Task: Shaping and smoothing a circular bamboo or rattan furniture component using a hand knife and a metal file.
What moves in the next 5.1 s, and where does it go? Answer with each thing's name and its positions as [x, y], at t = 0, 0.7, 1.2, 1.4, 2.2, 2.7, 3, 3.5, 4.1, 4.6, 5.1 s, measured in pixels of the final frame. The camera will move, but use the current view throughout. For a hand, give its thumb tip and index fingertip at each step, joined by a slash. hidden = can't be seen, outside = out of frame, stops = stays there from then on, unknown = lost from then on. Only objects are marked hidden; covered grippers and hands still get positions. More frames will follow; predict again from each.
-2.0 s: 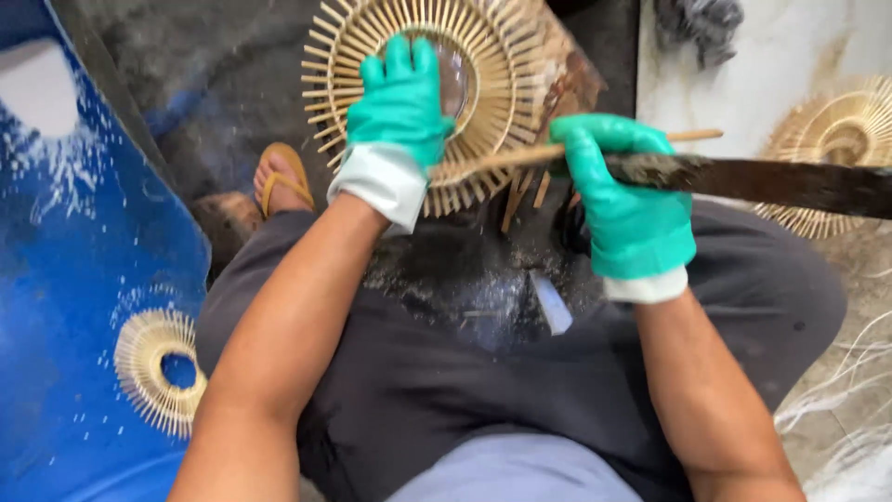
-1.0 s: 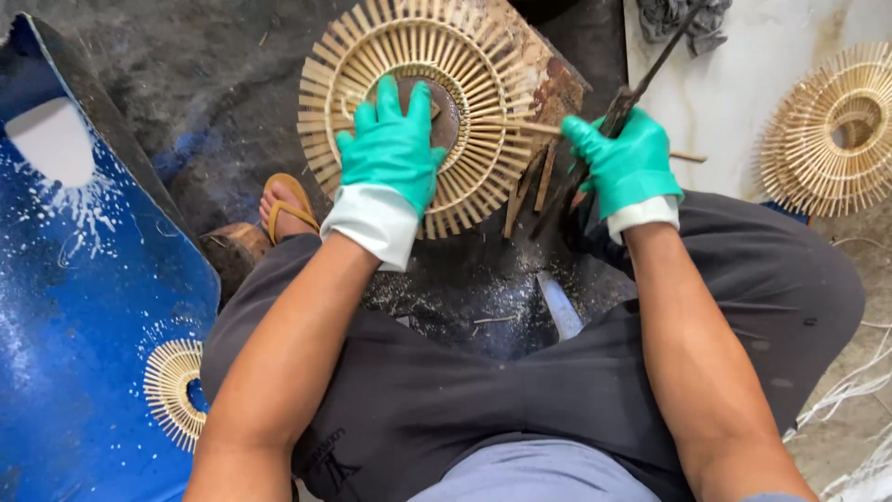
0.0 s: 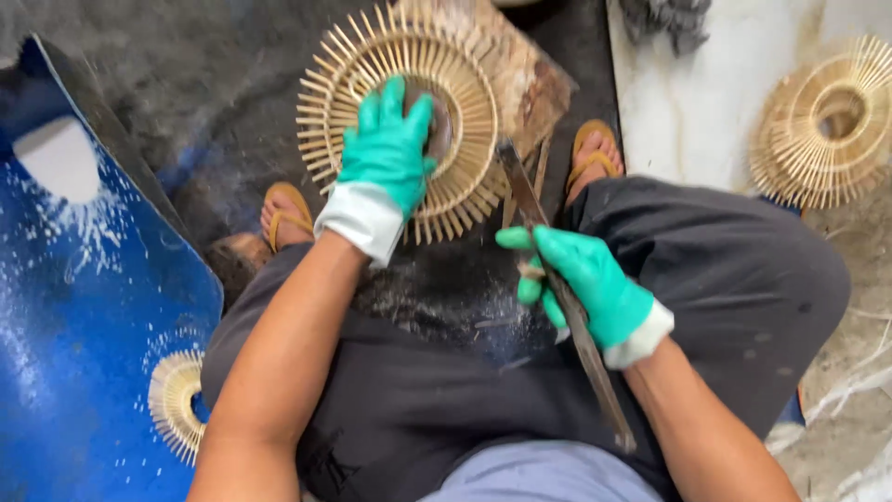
long dark metal file blade: [564, 293] [554, 274] [552, 293] [551, 293] [557, 280] [587, 116] [568, 119] [622, 49] [617, 57] [605, 67] [559, 109]
thin bamboo stick: [532, 271] [521, 246] [528, 267] [530, 268] [541, 250] [585, 102] [567, 113] [607, 59] [522, 89] [545, 95] [565, 112]
left hand: [431, 160]/[426, 99] [441, 169]/[422, 102] [433, 164]/[425, 109] [434, 165]/[427, 106] [410, 158]/[434, 133] [430, 173]/[396, 104] [431, 172]/[392, 102] [425, 166]/[390, 100] [429, 165]/[389, 88] [422, 167]/[396, 94] [426, 173]/[390, 101]
right hand: [544, 234]/[507, 244] [545, 210]/[509, 216] [534, 231]/[495, 240] [534, 232]/[494, 241] [543, 213]/[500, 231] [553, 101]/[581, 92] [531, 112]/[565, 95] [564, 65]/[588, 42] [524, 81]/[537, 71] [525, 84]/[534, 74] [529, 104]/[557, 99]

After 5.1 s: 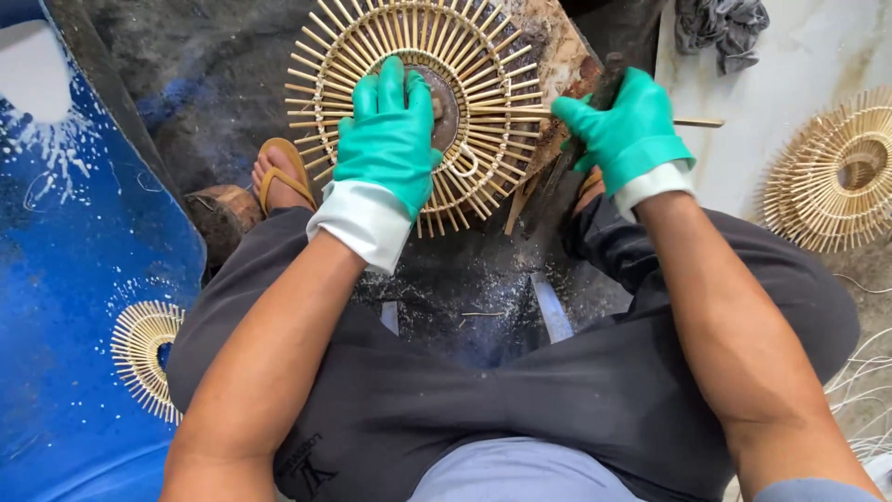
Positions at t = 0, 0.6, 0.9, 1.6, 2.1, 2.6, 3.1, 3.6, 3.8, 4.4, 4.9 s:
long dark metal file blade: [591, 112] [615, 94] [603, 99] [613, 162] [559, 311] [627, 138] [618, 134] [683, 136] [680, 135] [685, 104] [602, 126]
thin bamboo stick: [596, 116] [606, 111] [599, 114] [570, 125] [531, 265] [622, 137] [612, 138] [586, 115] [587, 116] [650, 108] [596, 135]
left hand: [439, 158]/[413, 74] [437, 152]/[416, 75] [444, 150]/[421, 72] [448, 152]/[418, 59] [441, 142]/[408, 66] [448, 149]/[422, 57] [442, 155]/[426, 59] [430, 138]/[428, 60] [431, 145]/[439, 69] [438, 159]/[426, 79] [430, 171]/[425, 88]
right hand: [560, 102]/[590, 100] [567, 108]/[611, 99] [559, 104]/[597, 98] [607, 93]/[597, 120] [549, 233]/[509, 258] [597, 123]/[614, 127] [578, 124]/[604, 131] [613, 100]/[629, 90] [618, 96]/[638, 84] [637, 89]/[647, 89] [569, 120]/[589, 111]

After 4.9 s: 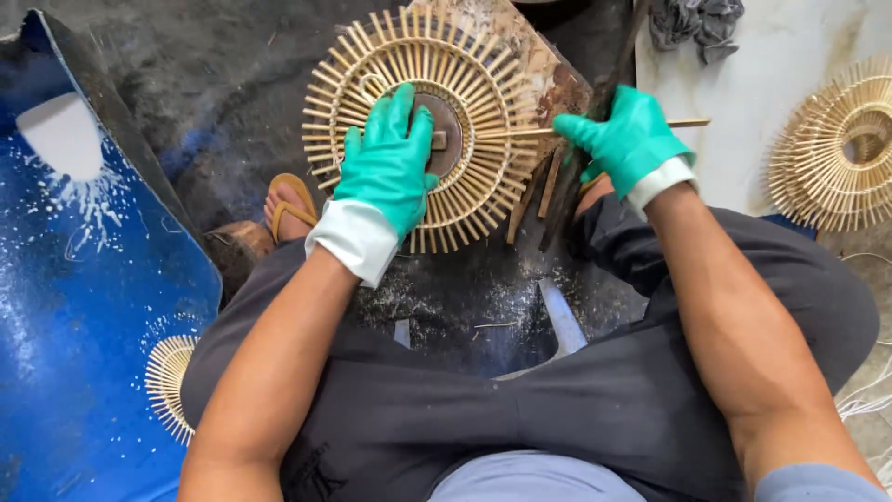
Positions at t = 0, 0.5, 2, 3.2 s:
round spoked rattan frame: [422, 130] [427, 142] [451, 154] [425, 154]
long dark metal file blade: [596, 119] [630, 89] [530, 78] [535, 94]
thin bamboo stick: [591, 128] [633, 95] hidden hidden
left hand: [432, 179]/[421, 101] [432, 196]/[431, 125] [397, 162]/[367, 123] [343, 153]/[297, 92]
right hand: [562, 116]/[582, 106] [601, 68]/[614, 80] [554, 16]/[579, 27] [512, 129]/[551, 155]

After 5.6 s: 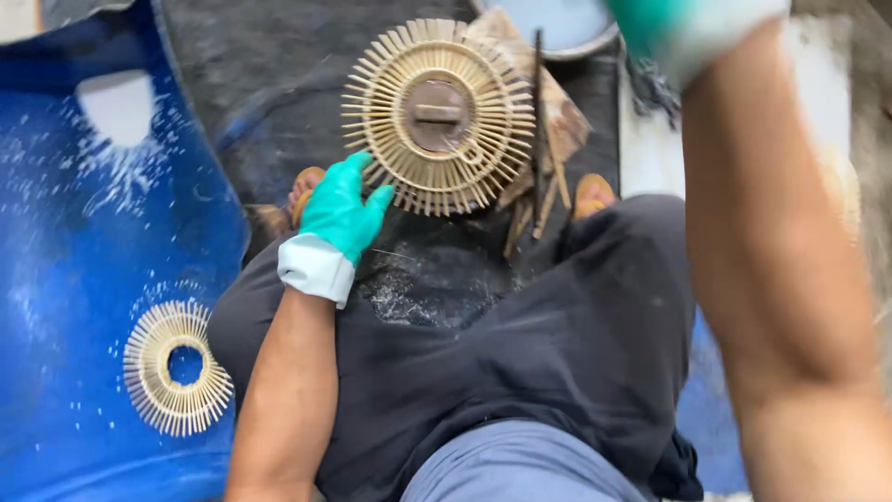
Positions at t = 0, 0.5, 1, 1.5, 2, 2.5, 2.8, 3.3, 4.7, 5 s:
round spoked rattan frame: [438, 116] [431, 149] [410, 143] [376, 120] [418, 115] [434, 158] [443, 154] [432, 144] [472, 112] [436, 132]
long dark metal file blade: [538, 128] [538, 128] [538, 128] [538, 128] [538, 128] [538, 128] [538, 128] [538, 128] [643, 187] [581, 268]
left hand: [388, 190]/[367, 156] [402, 162]/[385, 116] [440, 234]/[456, 185] [401, 186]/[374, 103] [266, 182]/[285, 132] [353, 195]/[344, 171] [362, 191]/[356, 171] [449, 167]/[446, 110] [474, 124]/[469, 98] [463, 154]/[438, 111]

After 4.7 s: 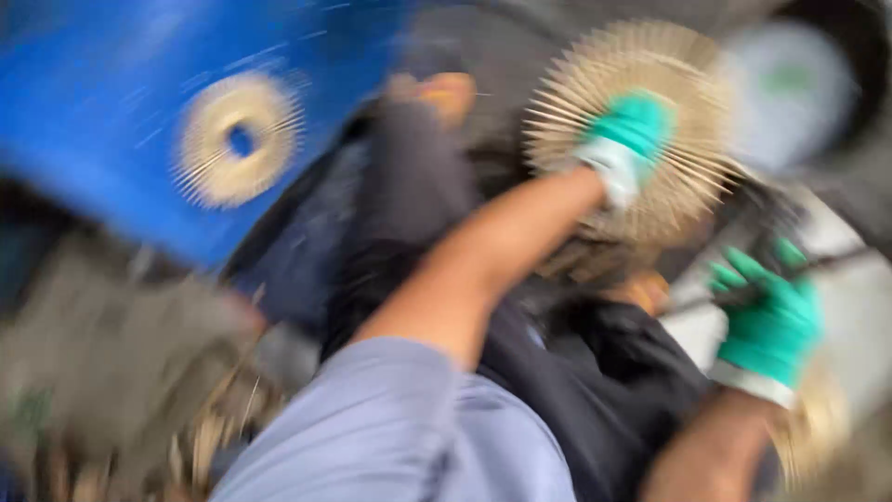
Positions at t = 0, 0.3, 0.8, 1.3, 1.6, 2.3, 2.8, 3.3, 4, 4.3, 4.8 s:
round spoked rattan frame: [634, 132] [594, 125] [614, 132] [607, 147] [611, 139] [606, 146] stops
long dark metal file blade: [767, 286] [665, 311] [659, 298] [647, 310] [660, 305] [658, 308] [662, 311] [652, 310] [657, 310] stops
left hand: [634, 142]/[648, 118] [600, 160]/[613, 108] [610, 187]/[629, 129] [597, 188]/[628, 146] [606, 174]/[628, 151] [609, 171]/[620, 153] [601, 187]/[627, 129] [602, 185]/[625, 146] [610, 169]/[626, 136] [600, 177]/[629, 141] [600, 168]/[624, 147]
right hand: [753, 275]/[745, 255] [662, 303]/[672, 272] [667, 282]/[661, 267] [664, 285]/[652, 275] [664, 285]/[651, 277] [663, 285]/[654, 272] [670, 286]/[665, 273] [666, 282]/[657, 271] [668, 281]/[663, 268] [666, 280]/[659, 267] [659, 279]/[651, 267]

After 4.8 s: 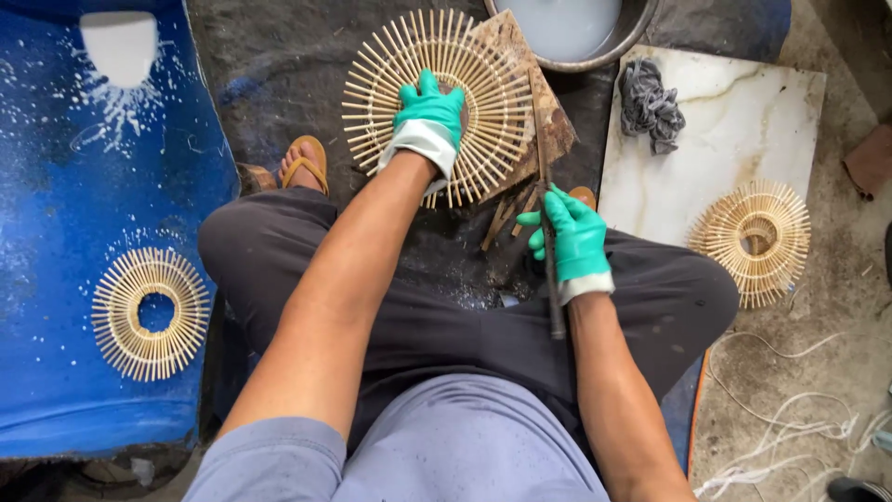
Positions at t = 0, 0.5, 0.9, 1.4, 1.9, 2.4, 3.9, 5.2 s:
long dark metal file blade: [549, 223] [549, 219] [546, 223] [552, 218] [548, 219] [548, 216] [548, 224] [529, 234]
left hand: [448, 130]/[458, 100] [449, 127]/[447, 87] [442, 133]/[447, 87] [441, 131]/[457, 83] [441, 129]/[449, 76] [442, 135]/[459, 89] [460, 139]/[458, 77] [453, 129]/[460, 78]

